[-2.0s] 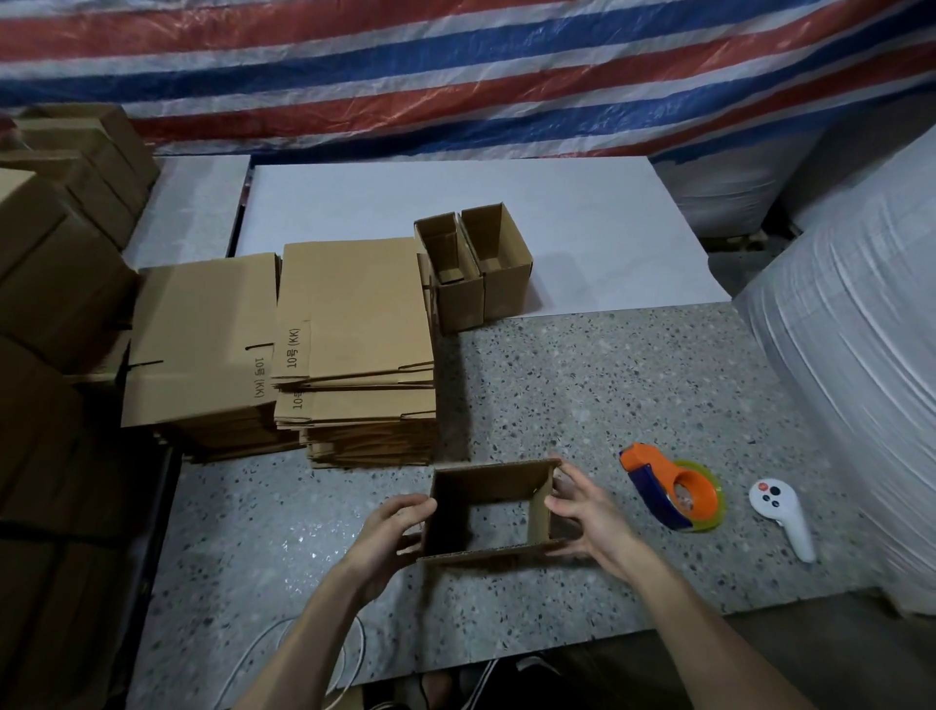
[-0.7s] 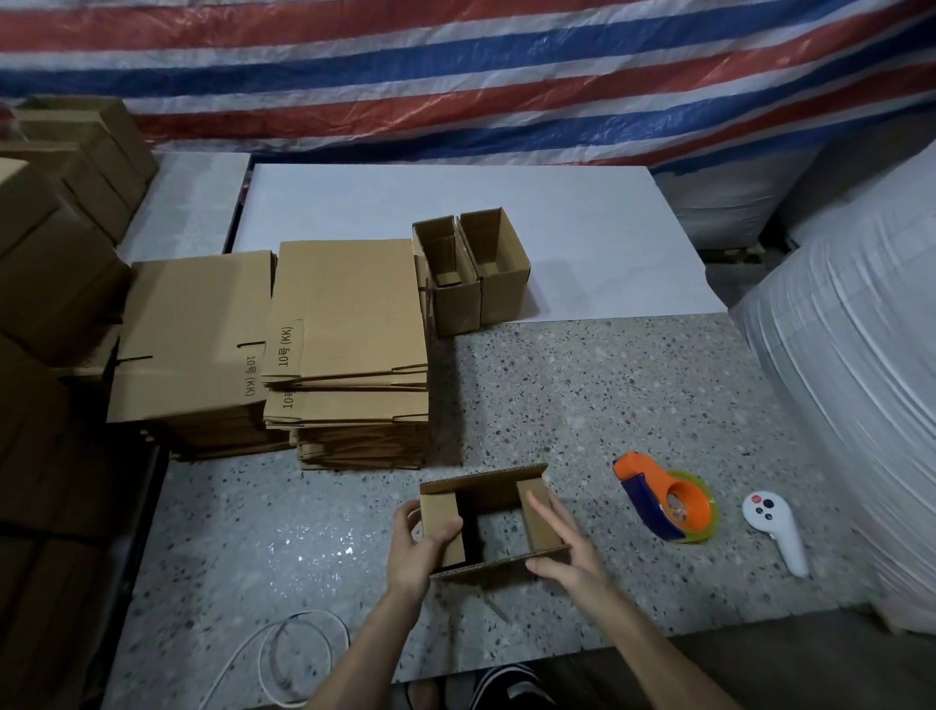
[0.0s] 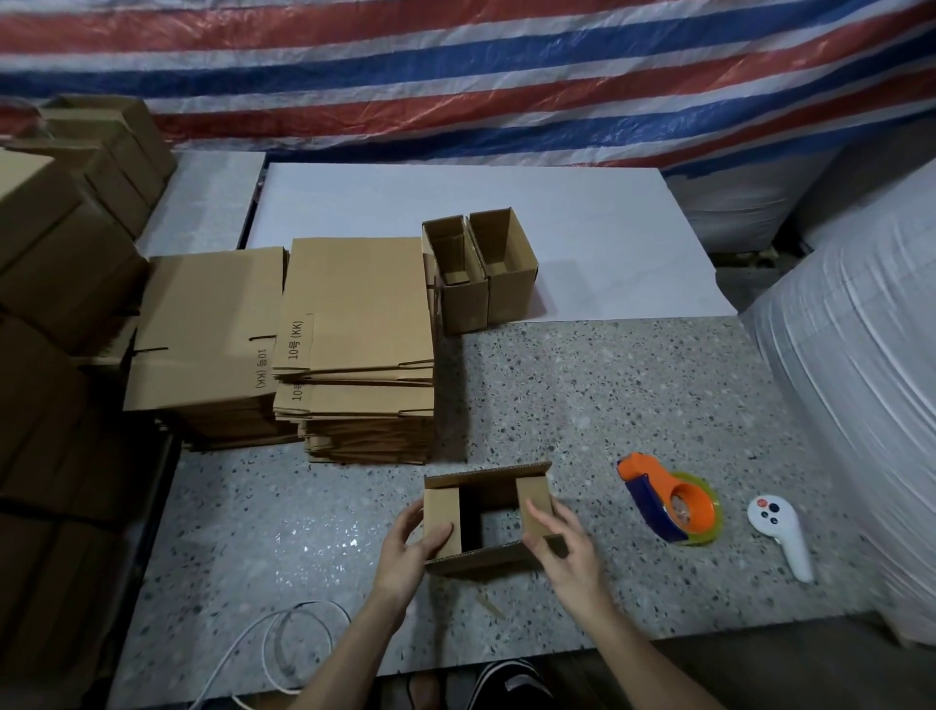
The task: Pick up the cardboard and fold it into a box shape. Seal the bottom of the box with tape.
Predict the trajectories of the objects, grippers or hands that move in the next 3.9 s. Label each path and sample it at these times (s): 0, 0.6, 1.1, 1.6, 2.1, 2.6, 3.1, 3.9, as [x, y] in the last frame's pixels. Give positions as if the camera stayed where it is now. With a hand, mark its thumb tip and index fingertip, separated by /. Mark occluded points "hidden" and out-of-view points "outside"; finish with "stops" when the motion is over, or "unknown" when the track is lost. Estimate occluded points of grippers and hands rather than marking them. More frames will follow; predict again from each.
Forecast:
small brown cardboard box: [490, 520] [492, 524] [492, 526] [504, 519] [530, 511] [528, 509] [523, 508] [515, 527]
orange and blue tape dispenser: [670, 499] [670, 499] [670, 499] [670, 499] [670, 499] [668, 493] [625, 438] [531, 483]
left hand: [449, 525]/[430, 501] [445, 481]/[439, 503] [458, 508]/[432, 498] [458, 495]/[443, 476] [490, 492]/[484, 466] [501, 524]/[509, 500] [501, 518]/[505, 495] [473, 491]/[482, 486]
right hand: [522, 533]/[524, 501] [517, 504]/[548, 470] [541, 504]/[543, 487] [542, 491]/[547, 463] [565, 494]/[574, 470] [653, 513]/[675, 524] [627, 452]/[627, 447] [523, 482]/[540, 482]

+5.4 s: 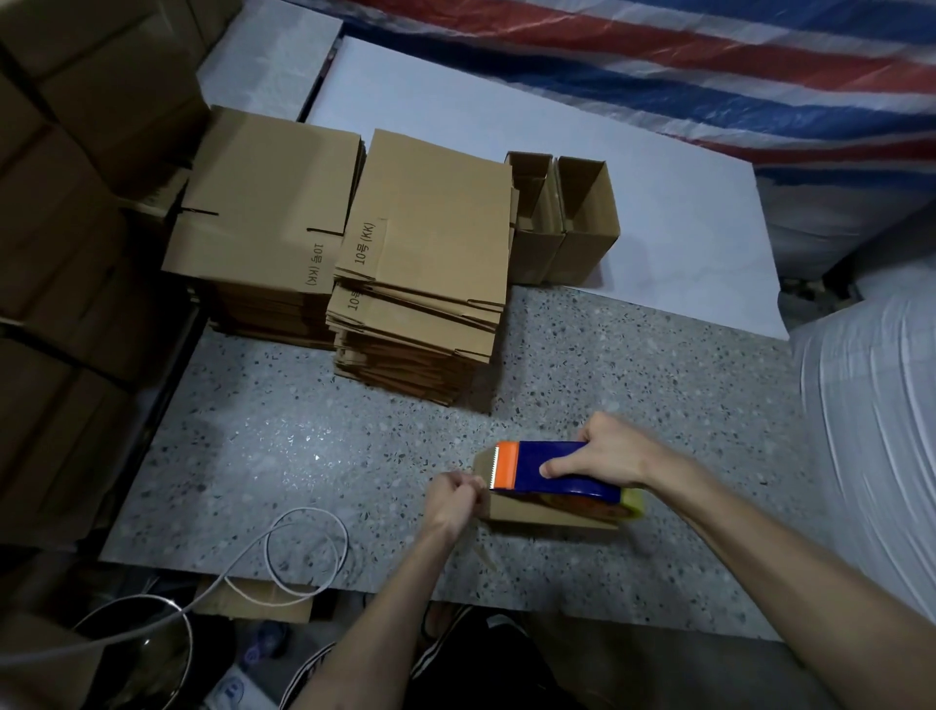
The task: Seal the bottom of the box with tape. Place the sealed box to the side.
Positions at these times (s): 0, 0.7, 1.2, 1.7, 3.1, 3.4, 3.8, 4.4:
small brown cardboard box: [544, 505] [552, 504] [563, 512] [561, 500] [585, 494] [588, 496] [584, 491] [576, 496]
orange and blue tape dispenser: [562, 474] [562, 476] [576, 484] [618, 485] [680, 496] [647, 533] [650, 504] [651, 507]
left hand: [476, 489]/[483, 490] [508, 445]/[527, 522] [523, 454]/[535, 503] [517, 449]/[535, 495] [542, 479]/[531, 460] [547, 479]/[534, 459] [543, 478]/[529, 458] [518, 437]/[524, 466]
right hand: [537, 466]/[573, 469] [532, 469]/[566, 465] [552, 481]/[588, 477] [590, 479]/[627, 480] [660, 491]/[699, 489] [636, 516]/[657, 514] [647, 510]/[663, 508] [620, 451]/[587, 455]

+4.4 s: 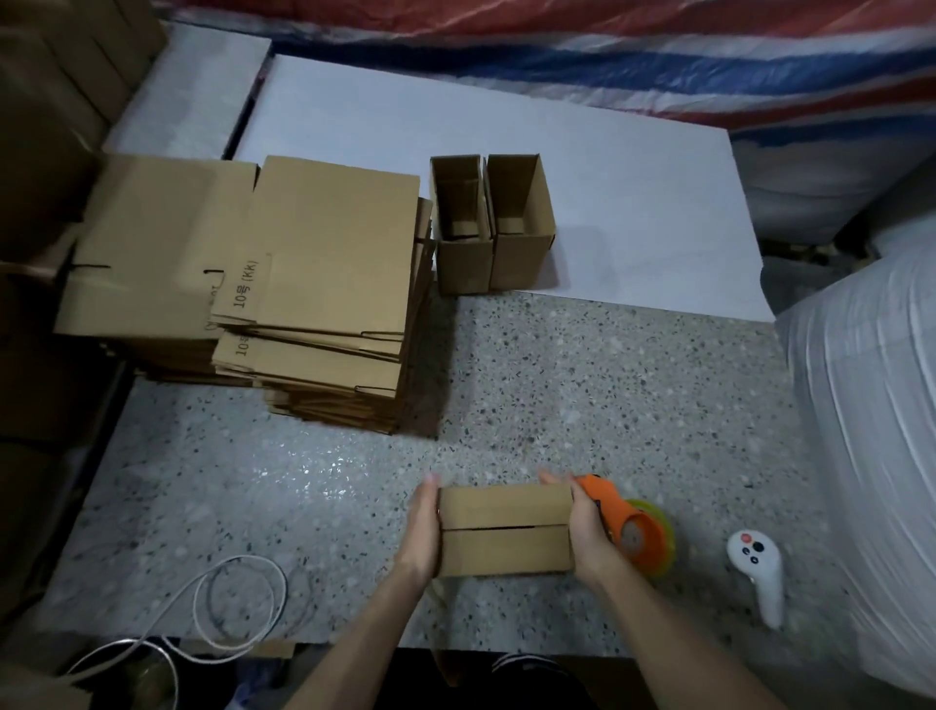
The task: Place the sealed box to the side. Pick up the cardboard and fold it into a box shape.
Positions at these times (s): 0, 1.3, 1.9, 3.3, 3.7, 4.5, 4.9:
small brown cardboard box: [506, 530] [578, 294] [575, 224] stops
small brown cardboard box: [325, 249] [325, 249] [325, 249] [297, 230] [350, 316] [490, 489] [484, 504]
left hand: [437, 471]/[460, 496] [548, 357]/[545, 309] [541, 335]/[550, 323] [303, 300]/[313, 299] [300, 348]/[311, 378] [421, 460]/[414, 452] [418, 456]/[421, 462]
right hand: [566, 470]/[534, 476] [553, 338]/[594, 321] [570, 267]/[592, 248] [581, 411]/[576, 401] [555, 364]/[573, 326] [567, 464]/[571, 451] [532, 481]/[561, 459]

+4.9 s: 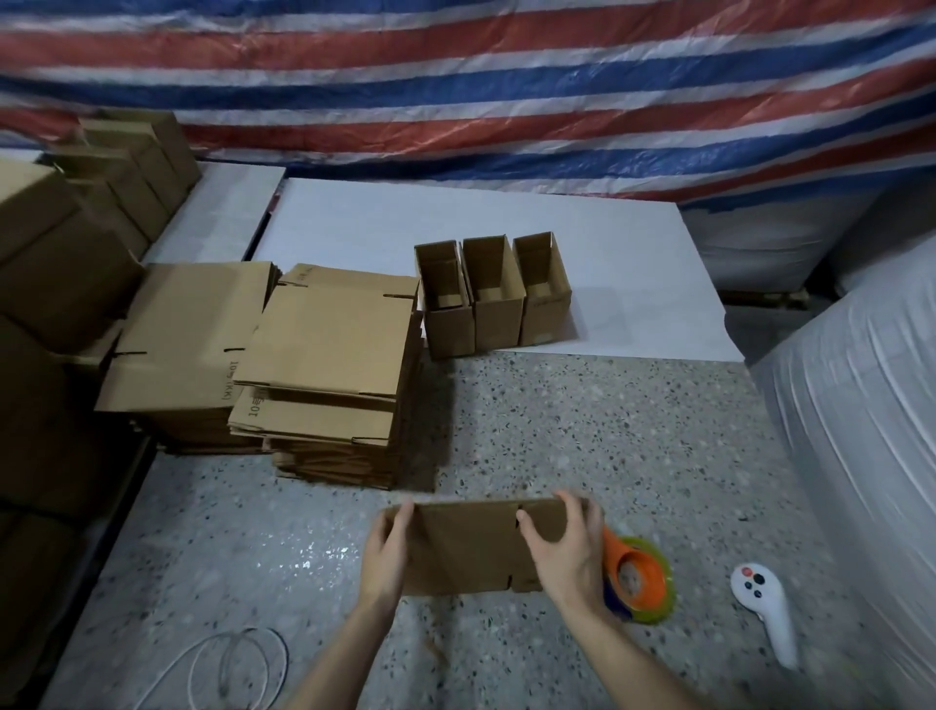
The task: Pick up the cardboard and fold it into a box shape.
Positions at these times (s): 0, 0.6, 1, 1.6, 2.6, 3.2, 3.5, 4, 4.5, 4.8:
small brown cardboard box: [477, 546] [479, 525] [486, 514] [468, 553] [461, 563] [463, 564] [458, 556] stops
left hand: [410, 498]/[414, 506] [417, 496]/[424, 493] [437, 503]/[414, 467] [404, 552]/[407, 534] [392, 551]/[393, 551] [406, 541]/[407, 504] [401, 534]/[399, 499] [431, 556]/[403, 516] [424, 548]/[407, 515] [420, 597]/[397, 521]
right hand: [517, 516]/[544, 494] [524, 515]/[558, 465] [537, 546]/[545, 467] [537, 542]/[537, 522] [485, 541]/[514, 514] [488, 538]/[524, 512] [485, 509]/[516, 506] [487, 500]/[510, 513] [494, 548]/[519, 520] [493, 549]/[525, 515]

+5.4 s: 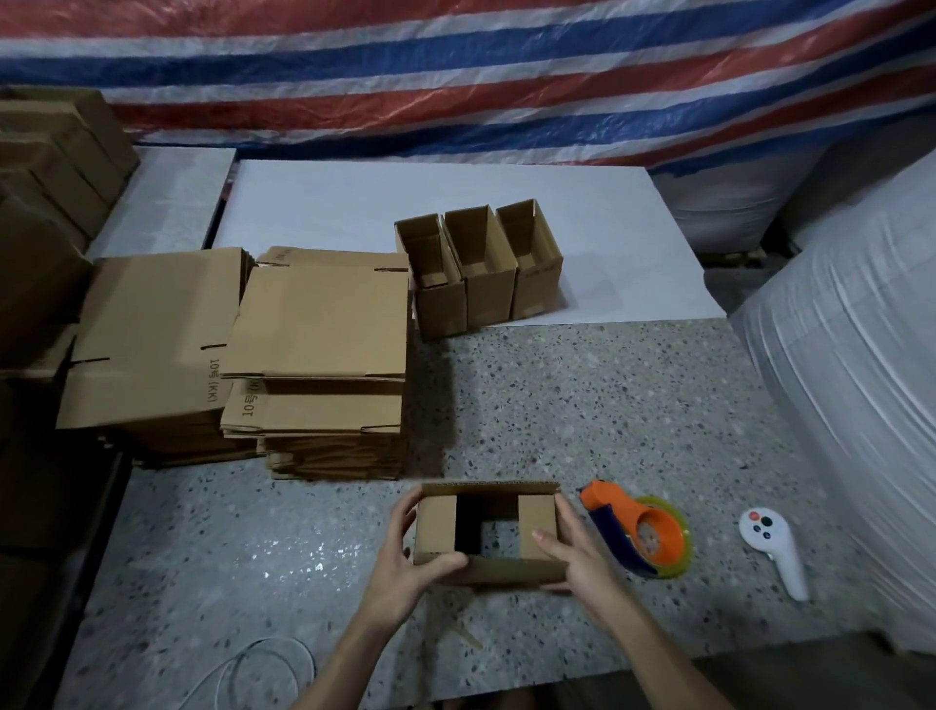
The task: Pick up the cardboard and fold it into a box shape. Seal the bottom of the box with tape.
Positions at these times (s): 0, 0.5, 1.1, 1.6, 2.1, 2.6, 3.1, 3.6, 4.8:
small brown cardboard box: [488, 534] [492, 536] [490, 541] [493, 540] [494, 538] [490, 543] [490, 555] [487, 560] [475, 565]
orange and blue tape dispenser: [636, 528] [636, 528] [636, 528] [636, 528] [632, 521] [557, 484] [514, 517] [508, 520] [486, 526]
left hand: [470, 555]/[430, 488] [473, 533]/[434, 498] [456, 532]/[440, 500] [480, 555]/[477, 525] [474, 550]/[475, 522] [475, 552]/[474, 522] [449, 534]/[437, 496] [456, 535]/[467, 542] [435, 601]/[420, 600]
right hand: [529, 532]/[551, 487] [551, 468]/[541, 466] [538, 517]/[533, 485] [541, 512]/[527, 496] [615, 546]/[632, 535] [567, 490]/[580, 498] [522, 518]/[551, 519] [512, 516]/[537, 518] [477, 516]/[504, 519]

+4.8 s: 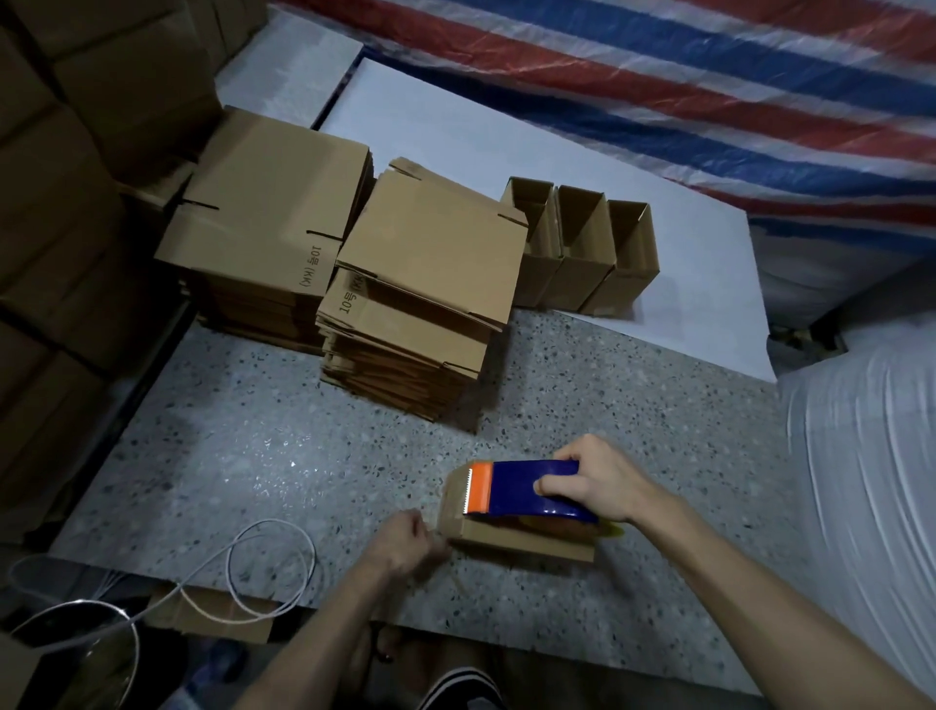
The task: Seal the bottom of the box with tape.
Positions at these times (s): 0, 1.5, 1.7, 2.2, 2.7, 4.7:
small brown cardboard box: [516, 524] [537, 512] [541, 513] [547, 510] [543, 514] [551, 512]
orange and blue tape dispenser: [535, 493] [646, 521] [693, 531] [687, 523] [636, 507] [641, 546]
left hand: [449, 543]/[434, 538] [503, 506]/[485, 475] [502, 506]/[481, 488] [504, 507]/[491, 487] [493, 500]/[479, 494] [508, 452]/[528, 493]
right hand: [531, 482]/[555, 493] [659, 522]/[677, 529] [702, 533]/[726, 541] [688, 520]/[716, 530] [620, 495]/[654, 505] [599, 474]/[571, 476]

